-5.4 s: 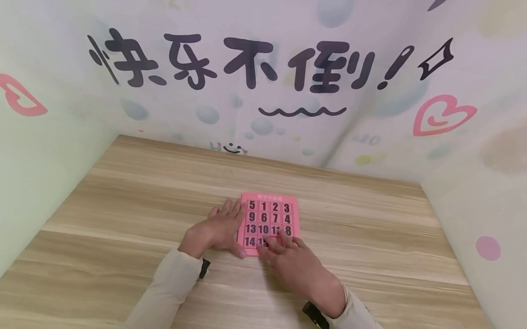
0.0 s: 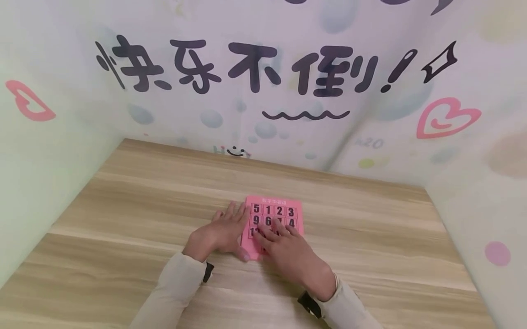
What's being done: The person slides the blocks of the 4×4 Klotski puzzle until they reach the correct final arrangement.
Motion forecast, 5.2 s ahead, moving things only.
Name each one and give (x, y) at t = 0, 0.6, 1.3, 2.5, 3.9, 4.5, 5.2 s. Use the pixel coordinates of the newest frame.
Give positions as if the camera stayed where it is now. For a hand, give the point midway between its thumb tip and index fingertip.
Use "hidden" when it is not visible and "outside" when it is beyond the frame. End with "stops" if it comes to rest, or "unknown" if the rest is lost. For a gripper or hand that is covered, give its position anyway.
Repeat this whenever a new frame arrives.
pink tile number 13: (254, 232) (254, 233) (254, 239) (254, 244) stops
right hand: (256, 243) (255, 247) (256, 249) (256, 255) (256, 233) (255, 235) (254, 240)

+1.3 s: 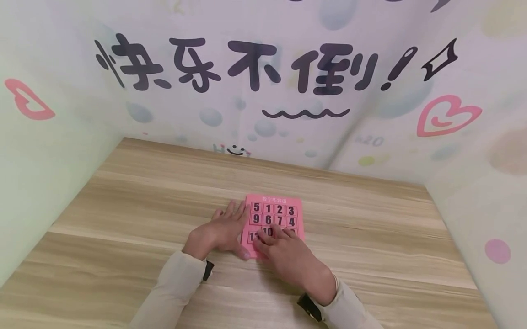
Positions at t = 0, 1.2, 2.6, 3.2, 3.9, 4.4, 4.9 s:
pink tile number 9: (256, 218) (256, 218) (257, 220) (256, 221) (256, 224) (256, 227) (256, 230)
right hand: (257, 247) (256, 254) (256, 232) (255, 234) (254, 239) (254, 241) (255, 243)

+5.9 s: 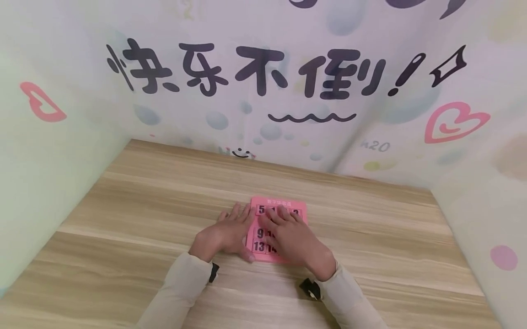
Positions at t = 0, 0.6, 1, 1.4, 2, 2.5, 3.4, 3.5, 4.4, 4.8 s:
pink tile number 5: (261, 209) (261, 209) (261, 212) (261, 215) (261, 218) stops
pink tile number 1: (273, 210) (273, 210) (273, 210) (273, 210) (273, 210) (273, 210) (273, 210) (272, 210) (263, 210) (262, 209)

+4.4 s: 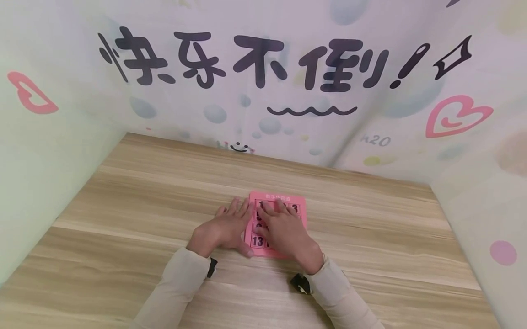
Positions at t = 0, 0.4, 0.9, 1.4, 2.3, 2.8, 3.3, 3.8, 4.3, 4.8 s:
pink tile number 2: (283, 207) (283, 207) (283, 207) (283, 206) (280, 206) (277, 206) (275, 206) stops
right hand: (255, 219) (258, 217) (279, 220) (279, 217) (277, 218) (273, 218) (271, 219) (269, 219) (270, 218) (279, 215)

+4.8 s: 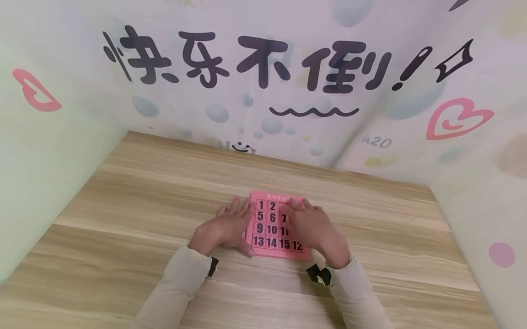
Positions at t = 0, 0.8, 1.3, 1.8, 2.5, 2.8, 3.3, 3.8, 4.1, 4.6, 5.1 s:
pink tile number 3: (296, 208) (295, 208) (294, 208) (291, 208) (285, 207) stops
right hand: (280, 214) (293, 220) (290, 219) (287, 218) (282, 217) (281, 217) (281, 216) (290, 224) (294, 230) (298, 227) (297, 222)

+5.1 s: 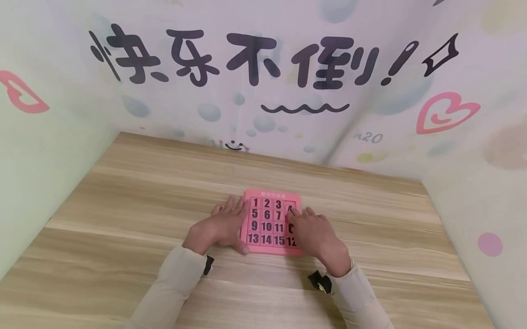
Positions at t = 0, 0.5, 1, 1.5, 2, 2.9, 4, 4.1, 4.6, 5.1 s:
pink tile number 8: (291, 228) (291, 228) (291, 228) (291, 228) (291, 228) (291, 223) (290, 216) stops
right hand: (291, 219) (288, 215) (287, 215) (290, 221) (292, 238) (290, 235) (288, 229) (288, 229) (289, 228) (294, 235)

